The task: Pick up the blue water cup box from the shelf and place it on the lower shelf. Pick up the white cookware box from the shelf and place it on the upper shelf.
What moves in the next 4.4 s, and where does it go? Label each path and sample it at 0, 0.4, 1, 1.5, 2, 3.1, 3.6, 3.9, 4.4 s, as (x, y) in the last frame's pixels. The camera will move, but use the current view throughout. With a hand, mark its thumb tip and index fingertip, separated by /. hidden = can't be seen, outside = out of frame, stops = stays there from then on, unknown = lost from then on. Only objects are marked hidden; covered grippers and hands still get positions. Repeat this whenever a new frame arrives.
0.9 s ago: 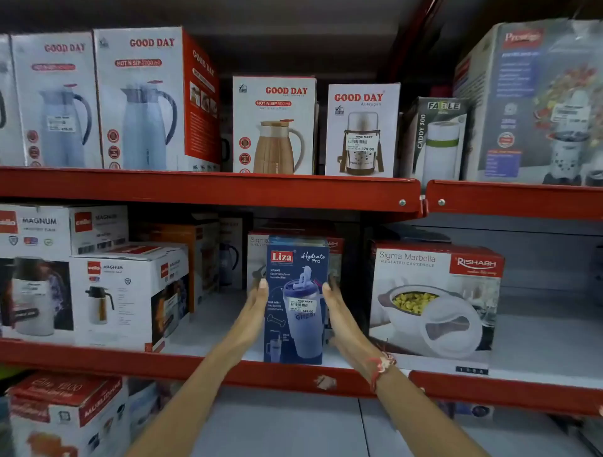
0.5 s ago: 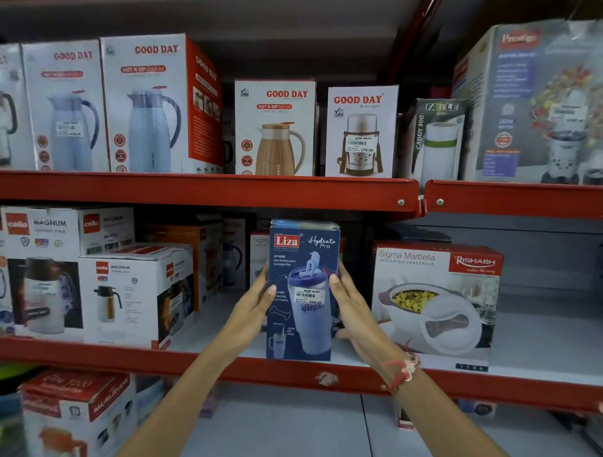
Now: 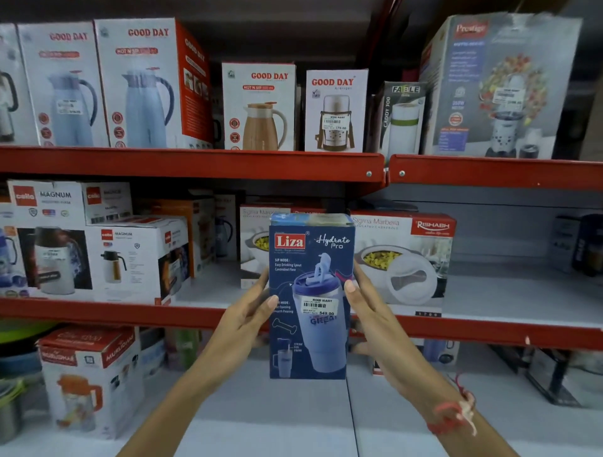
blue Liza water cup box: (310, 298) (325, 382) (335, 416) stops
white Rishabh casserole box: (400, 263) (400, 263) (400, 263) (400, 263) (400, 263) (337, 268) (314, 286) (293, 264) (279, 255)
left hand: (276, 298)/(271, 262) (290, 389)/(288, 347) (309, 434)/(305, 403) (311, 433)/(303, 390) (333, 287)/(326, 270) (267, 290)/(274, 265) (223, 314)/(230, 275) (228, 284)/(233, 259) (233, 266)/(231, 248)
right hand: (348, 281)/(353, 254) (357, 377)/(359, 337) (356, 432)/(360, 403) (379, 418)/(367, 390) (418, 285)/(420, 270) (414, 295)/(428, 236) (412, 335)/(428, 258) (358, 295)/(378, 244) (324, 281)/(338, 243)

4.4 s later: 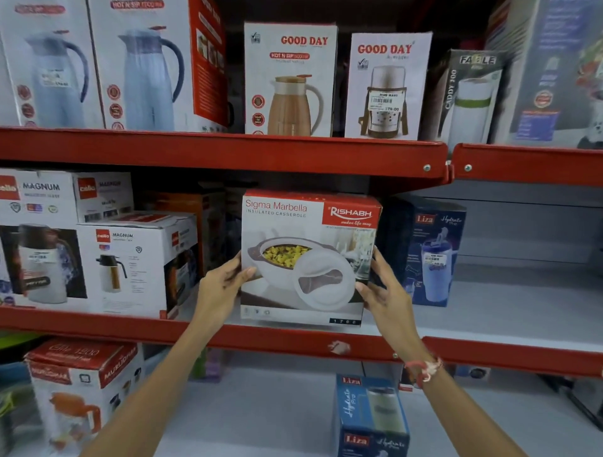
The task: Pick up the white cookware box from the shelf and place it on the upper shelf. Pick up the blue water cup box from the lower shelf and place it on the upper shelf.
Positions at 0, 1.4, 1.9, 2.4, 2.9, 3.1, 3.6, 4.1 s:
blue Liza water cup box: (372, 435) (372, 435) (372, 449) (434, 437) (553, 382) (549, 378) (471, 275) (443, 270)
left hand: (254, 269)/(252, 249) (316, 454)/(309, 428) outside/(333, 429) (370, 414)/(373, 378) (437, 378)/(447, 313) (430, 370)/(445, 316) (421, 269)/(412, 243) (413, 267)/(403, 254)
right hand: (356, 288)/(372, 246) outside/(407, 422) outside/(404, 430) (475, 420)/(472, 389) outside/(583, 293) outside/(590, 295) (505, 286)/(519, 245) (464, 275)/(465, 252)

